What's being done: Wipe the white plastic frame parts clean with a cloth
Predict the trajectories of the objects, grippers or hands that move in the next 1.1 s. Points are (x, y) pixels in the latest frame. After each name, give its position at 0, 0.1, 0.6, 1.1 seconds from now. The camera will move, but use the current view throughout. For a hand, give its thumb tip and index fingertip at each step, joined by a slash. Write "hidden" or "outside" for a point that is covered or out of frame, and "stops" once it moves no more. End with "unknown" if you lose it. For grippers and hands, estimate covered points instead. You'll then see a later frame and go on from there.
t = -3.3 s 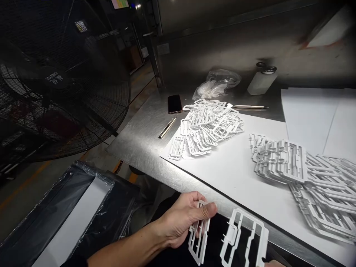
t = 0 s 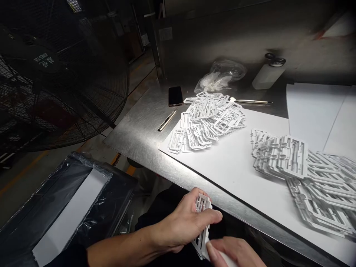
stack of white plastic frames: (201, 226) (202, 226) (201, 214) (251, 156)
left hand: (222, 213)/(212, 205) (222, 213)/(211, 205) (234, 207)/(219, 191) (277, 156)/(274, 147)

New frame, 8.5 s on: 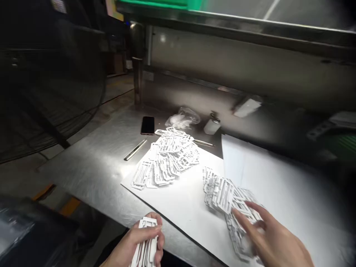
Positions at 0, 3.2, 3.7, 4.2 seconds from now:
stack of white plastic frames: (146, 243) outside outside outside
small white scraper tool: hidden (178, 249) (179, 244) (169, 251)
white plastic frame: (224, 195) outside outside outside
left hand: (161, 222)/(161, 223) outside/(166, 248) outside/(166, 263) outside
right hand: (240, 211)/(249, 209) (175, 251)/(173, 238) (170, 244)/(168, 232) (167, 252)/(163, 241)

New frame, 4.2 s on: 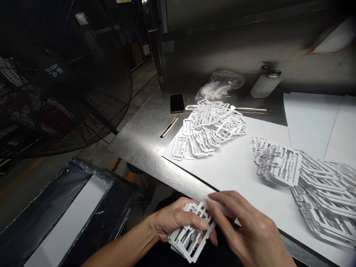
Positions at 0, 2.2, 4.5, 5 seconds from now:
stack of white plastic frames: (189, 233) (196, 213) (187, 213) (188, 228)
white plastic frame: (197, 232) (201, 208) hidden hidden
white plastic frame: (285, 165) (285, 165) hidden (208, 234)
left hand: (207, 228)/(214, 230) (203, 184)/(214, 185) (204, 199)/(214, 187) (200, 210)/(220, 212)
right hand: (216, 208)/(210, 199) (274, 177)/(286, 185) unknown

